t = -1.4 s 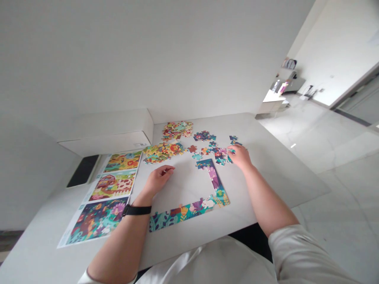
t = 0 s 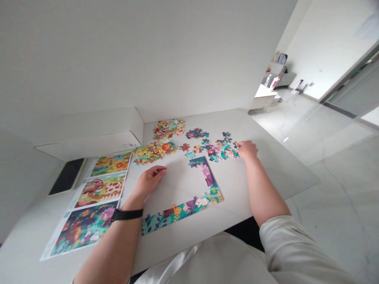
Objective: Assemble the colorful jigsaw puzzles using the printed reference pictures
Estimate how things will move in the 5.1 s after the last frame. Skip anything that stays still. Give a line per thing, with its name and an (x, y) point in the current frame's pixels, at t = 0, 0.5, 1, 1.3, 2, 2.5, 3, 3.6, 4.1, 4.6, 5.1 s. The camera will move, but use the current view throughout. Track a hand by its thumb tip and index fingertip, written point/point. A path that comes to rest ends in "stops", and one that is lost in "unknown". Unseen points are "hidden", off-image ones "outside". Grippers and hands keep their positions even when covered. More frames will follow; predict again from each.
left hand: (166, 171)/(166, 171) (166, 171)/(166, 170) (166, 171)/(166, 170) (166, 169)/(166, 169) (192, 141)/(193, 136) (198, 147)/(201, 140) (186, 145)/(188, 141) (199, 144)/(197, 137) (190, 144)/(187, 139) (184, 144)/(183, 136) (187, 157)/(183, 148)
right hand: (237, 148)/(237, 145) (243, 147)/(243, 142) (216, 155)/(212, 150) (235, 148)/(229, 143) (219, 144)/(214, 142) (223, 143)/(216, 142) (222, 143)/(216, 143) (222, 143)/(216, 143) (221, 143)/(216, 143) (219, 145)/(214, 144) (212, 152)/(207, 149)

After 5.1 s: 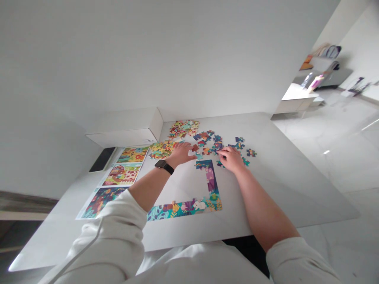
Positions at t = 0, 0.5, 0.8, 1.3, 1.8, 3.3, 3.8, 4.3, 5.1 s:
left hand: (196, 157)/(194, 149) (202, 153)/(203, 146) (215, 152)/(217, 145) (221, 155)/(224, 148) (215, 150)/(216, 145) (235, 162)/(238, 153) (227, 149)/(225, 143) (208, 145)/(212, 138) (139, 169)/(140, 159)
right hand: (221, 156)/(217, 152) (224, 153)/(222, 151) (235, 152)/(232, 148) (244, 152)/(241, 146) (240, 153)/(231, 151) (250, 151)/(246, 146) (245, 148)/(243, 147) stops

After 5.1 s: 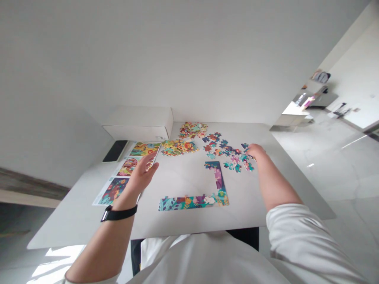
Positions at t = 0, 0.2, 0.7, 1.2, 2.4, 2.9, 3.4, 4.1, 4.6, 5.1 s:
dark blue puzzle piece with yellow markings: (246, 151) (251, 149) (210, 164) (203, 163) stops
left hand: (158, 163)/(156, 154) (159, 165)/(159, 157) (199, 166)/(198, 160) (201, 168)/(202, 161) (199, 168)/(204, 167) (201, 171)/(206, 169) (202, 174)/(207, 170) (184, 157)/(185, 153) (186, 171)/(186, 163) (189, 186)/(189, 169)
right hand: (244, 153)/(245, 151) (248, 151)/(249, 150) (212, 162)/(211, 159) (204, 161)/(202, 159) (212, 163)/(208, 164) (212, 164)/(208, 164) (211, 165)/(207, 164) (218, 161)/(213, 159) (213, 167)/(210, 165) (214, 168)/(210, 163)

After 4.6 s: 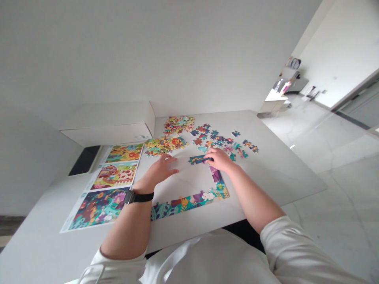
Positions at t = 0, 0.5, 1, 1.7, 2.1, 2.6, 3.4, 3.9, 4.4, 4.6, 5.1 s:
left hand: (177, 170)/(177, 161) (183, 186)/(181, 167) (191, 202)/(192, 175) (195, 198)/(194, 172) (185, 172)/(181, 161) (181, 172)/(181, 164) stops
right hand: (206, 161)/(203, 159) (208, 161)/(203, 157) (210, 174)/(203, 164) (212, 171)/(205, 161) (205, 162)/(200, 159) (198, 173)/(194, 173) (200, 163)/(196, 164) (229, 146)/(223, 143) (231, 149)/(228, 146) (228, 150)/(226, 149) (213, 151)/(210, 149)

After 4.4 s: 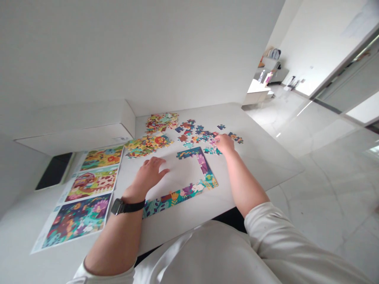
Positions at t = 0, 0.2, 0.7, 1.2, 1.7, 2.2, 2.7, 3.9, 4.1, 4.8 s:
left hand: (166, 169)/(166, 163) (167, 169)/(166, 163) (167, 170)/(166, 163) (167, 170)/(166, 163) (167, 170)/(166, 163) (167, 170)/(166, 163) (172, 161)/(171, 157) (190, 133)/(195, 130) (194, 131)/(194, 125) (196, 130)/(195, 125)
right hand: (217, 142)/(214, 140) (214, 144)/(212, 143) (198, 147)/(196, 145) (190, 152)/(187, 146) (197, 147)/(197, 142) (199, 146)/(199, 143) (195, 144)/(196, 137) (203, 141)/(199, 141) (204, 140)/(199, 139) (206, 138)/(201, 135)

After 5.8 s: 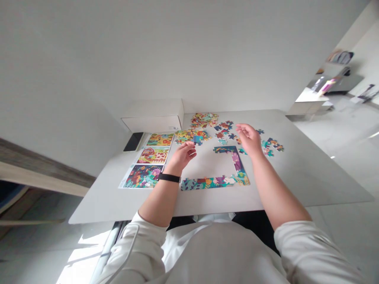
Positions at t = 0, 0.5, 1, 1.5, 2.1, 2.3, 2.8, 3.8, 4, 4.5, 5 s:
blue and teal puzzle edge piece: (198, 140) (201, 144) (209, 148) (214, 145) (210, 150) stops
left hand: (195, 144)/(191, 145) (202, 149)/(196, 151) (209, 152)/(204, 154) (211, 149)/(214, 143) (206, 155)/(211, 151) (206, 155)/(211, 151) (208, 155)/(213, 152) (209, 153)/(212, 147) (196, 144)/(197, 141) (198, 154)/(200, 150) (199, 155)/(200, 151)
right hand: (237, 130)/(234, 126) (219, 145)/(217, 142) (213, 151)/(214, 150) (219, 146)/(219, 146) (222, 151)/(219, 150) (221, 152)/(218, 151) (220, 153)/(218, 151) (220, 155)/(217, 152) (222, 151)/(218, 149) (242, 141)/(235, 139) (228, 148)/(224, 149)

